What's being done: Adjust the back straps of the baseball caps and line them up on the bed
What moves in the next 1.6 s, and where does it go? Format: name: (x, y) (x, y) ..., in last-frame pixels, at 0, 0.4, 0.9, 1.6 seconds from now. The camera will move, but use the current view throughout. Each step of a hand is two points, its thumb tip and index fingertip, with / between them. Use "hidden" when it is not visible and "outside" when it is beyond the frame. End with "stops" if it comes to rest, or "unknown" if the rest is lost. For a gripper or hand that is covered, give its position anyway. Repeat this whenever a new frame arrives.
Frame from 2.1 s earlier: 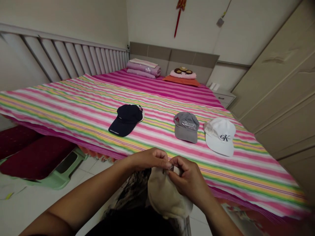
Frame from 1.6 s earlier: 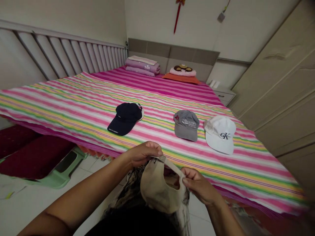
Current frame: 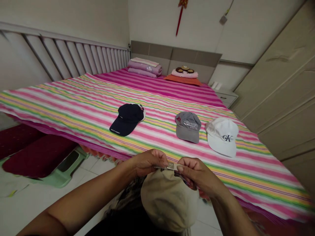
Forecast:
beige baseball cap: (169, 199) (169, 198) (170, 198) (170, 190)
left hand: (169, 164)/(164, 164) (170, 162)/(166, 163) (172, 167)/(170, 161) (163, 156)/(163, 151)
right hand: (178, 165)/(180, 173) (174, 163)/(178, 170) (174, 163)/(179, 171) (191, 167)/(189, 172)

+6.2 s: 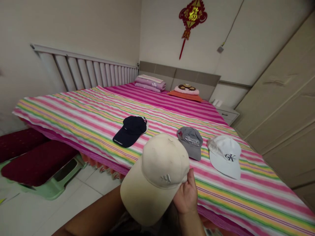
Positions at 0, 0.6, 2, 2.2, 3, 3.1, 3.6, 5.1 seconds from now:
beige baseball cap: (157, 176) (165, 172) (162, 187) (164, 188) (159, 185) (156, 184) (148, 189) (148, 188)
right hand: (188, 167)/(183, 161) (191, 166)/(185, 163) (195, 171)/(186, 171) (191, 175)/(188, 175) (185, 173)/(179, 173) (184, 173)/(176, 172) (172, 171)/(166, 169) (171, 172)/(166, 170)

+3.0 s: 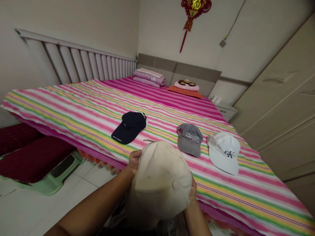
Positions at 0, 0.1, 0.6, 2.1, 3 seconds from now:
beige baseball cap: (160, 183) (158, 182) (149, 186) stops
left hand: (141, 149)/(157, 148) (141, 149)/(156, 149) (139, 152)/(148, 153) (136, 153)/(144, 155) (132, 183)/(137, 179)
right hand: (187, 171)/(180, 170) (185, 170)/(177, 170) (173, 168)/(167, 166) (171, 169)/(166, 167) (172, 171)/(168, 170)

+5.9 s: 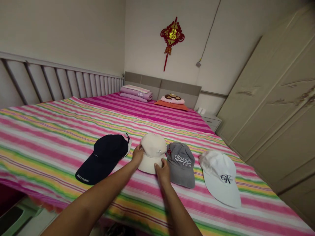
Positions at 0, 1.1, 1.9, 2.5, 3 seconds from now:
left hand: (144, 147)/(144, 143) (142, 153)/(144, 148) (144, 168)/(141, 157) (130, 202)/(133, 184) (127, 207)/(132, 189)

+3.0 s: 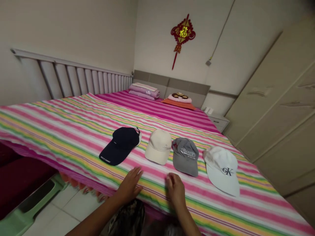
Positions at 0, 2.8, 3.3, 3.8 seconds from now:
gray baseball cap with white script: (186, 155) (190, 168) (190, 173) (190, 176)
right hand: (169, 177)/(168, 175) (213, 168)/(214, 162) (211, 169)/(215, 170) (213, 167)/(215, 175)

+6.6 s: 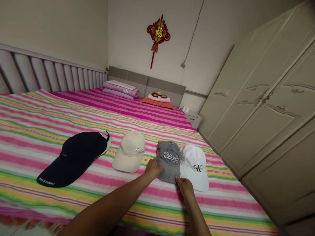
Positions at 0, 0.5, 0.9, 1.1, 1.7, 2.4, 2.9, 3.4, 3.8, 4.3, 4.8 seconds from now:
beige baseball cap: (130, 151) (130, 151) (130, 151) (129, 151) (139, 141) (141, 153) (141, 156) stops
left hand: (161, 168)/(159, 163) (146, 176)/(147, 170) unknown

